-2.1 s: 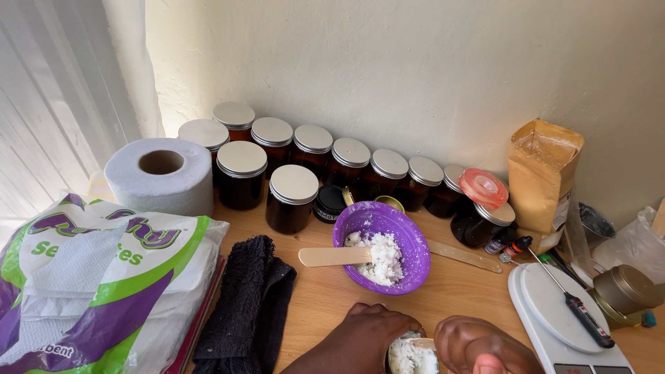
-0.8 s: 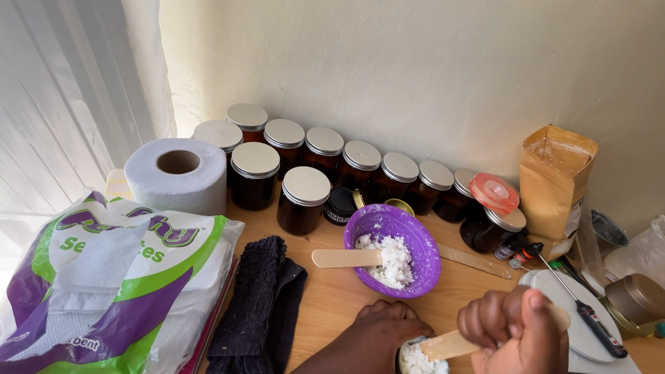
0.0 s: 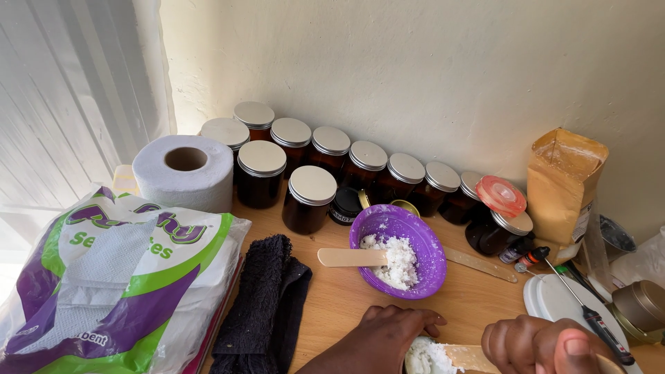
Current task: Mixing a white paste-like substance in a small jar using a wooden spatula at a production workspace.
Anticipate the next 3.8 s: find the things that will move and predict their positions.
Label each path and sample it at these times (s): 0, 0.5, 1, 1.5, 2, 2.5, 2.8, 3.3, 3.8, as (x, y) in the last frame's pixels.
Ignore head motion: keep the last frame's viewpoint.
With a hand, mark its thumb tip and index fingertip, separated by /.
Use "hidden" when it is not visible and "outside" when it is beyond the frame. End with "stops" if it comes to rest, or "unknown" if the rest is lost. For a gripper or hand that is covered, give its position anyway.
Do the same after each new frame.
wooden spatula: (483, 358) (449, 358) (479, 344) (493, 354) (469, 361) (486, 335) (485, 354) (469, 360) (443, 357)
left hand: outside/(442, 321) outside/(433, 343) outside/(432, 341) outside/(441, 337) outside/(436, 344) outside/(435, 345) outside/(439, 324) outside/(434, 347) (421, 367)/(433, 347)
right hand: (567, 336)/outside outside (522, 305)/(520, 349) (543, 310)/(543, 358) (521, 342)/outside (537, 289)/(526, 326) (526, 312)/(520, 357) (537, 339)/outside (482, 345)/outside

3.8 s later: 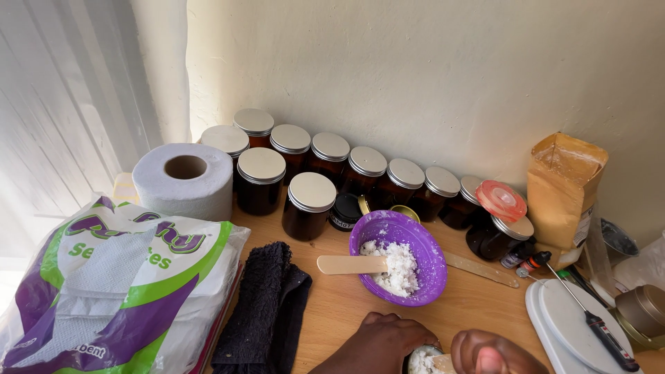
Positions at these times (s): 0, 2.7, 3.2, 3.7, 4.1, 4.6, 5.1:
wooden spatula: (444, 364) (465, 365) (453, 360) (489, 350) (488, 373) (486, 367) (469, 367)
left hand: (422, 373)/(435, 353) (422, 372)/(439, 353) outside/(439, 353) outside/(440, 355) outside/(443, 319) outside/(439, 333) outside/(439, 350)
right hand: (482, 352)/outside (534, 355)/outside (521, 365)/outside (544, 324)/(538, 356) (553, 349)/outside (569, 349)/outside (547, 361)/outside

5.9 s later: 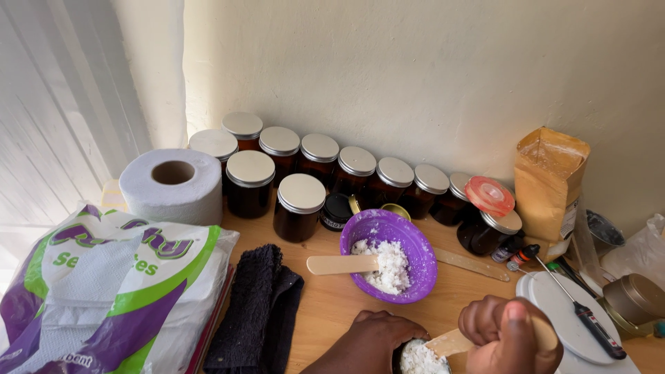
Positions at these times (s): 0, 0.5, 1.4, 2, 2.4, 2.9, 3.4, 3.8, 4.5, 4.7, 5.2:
small gold tin of white paste: (421, 359) (428, 356) (414, 236) (417, 213) (416, 214) (417, 210) (424, 211) (435, 204) (428, 214) (430, 214) (437, 247)
wooden spatula: (468, 339) (497, 325) (498, 267) (487, 297) (487, 305) (511, 289) (509, 294) (513, 303) (512, 295) (513, 297) (494, 312)
left hand: outside/(428, 344) outside/(434, 346) (395, 241)/(438, 213) (391, 231)/(438, 232) (386, 233)/(440, 233) (388, 229)/(443, 231) (410, 221)/(450, 233) (431, 217)/(464, 226) (414, 235)/(454, 234) (419, 231)/(455, 237) (399, 224)/(453, 196)
right hand: (517, 311)/(508, 345) (543, 275)/(525, 307) (533, 267)/(512, 266) (481, 294)/(489, 300) (477, 292)/(471, 291) (517, 282)/(502, 280) (509, 282)/(488, 278) (507, 293)/(500, 292) (513, 289)/(498, 283) (507, 289)/(495, 293) (490, 306)/(481, 308)

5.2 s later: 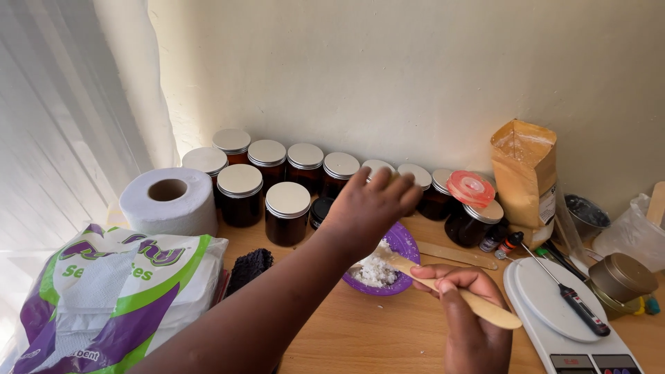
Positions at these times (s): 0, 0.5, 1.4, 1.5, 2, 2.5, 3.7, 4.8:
small gold tin of white paste: (409, 238) (414, 277) (380, 347) stops
wooden spatula: (449, 290) (467, 294) (414, 272) (413, 272) (399, 283) (396, 288) (415, 271) (424, 261)
wooden spatula: (329, 269) (329, 269) (329, 269) (314, 287) (291, 294) (321, 248) (318, 246) (328, 265)
left hand: (371, 219)/(414, 189) (426, 307)/(400, 266) (346, 283)/(333, 284) (331, 257)/(333, 267) (311, 267)/(319, 294) (308, 254)/(325, 281) (289, 255)/(311, 269) (333, 273)/(345, 271)
right hand: (445, 285)/(438, 288) (436, 288)/(446, 273) (429, 282)/(426, 266) (427, 283)/(423, 266) (409, 303)/(409, 276) (402, 315)/(396, 285) (427, 284)/(419, 265) (451, 277)/(438, 259)

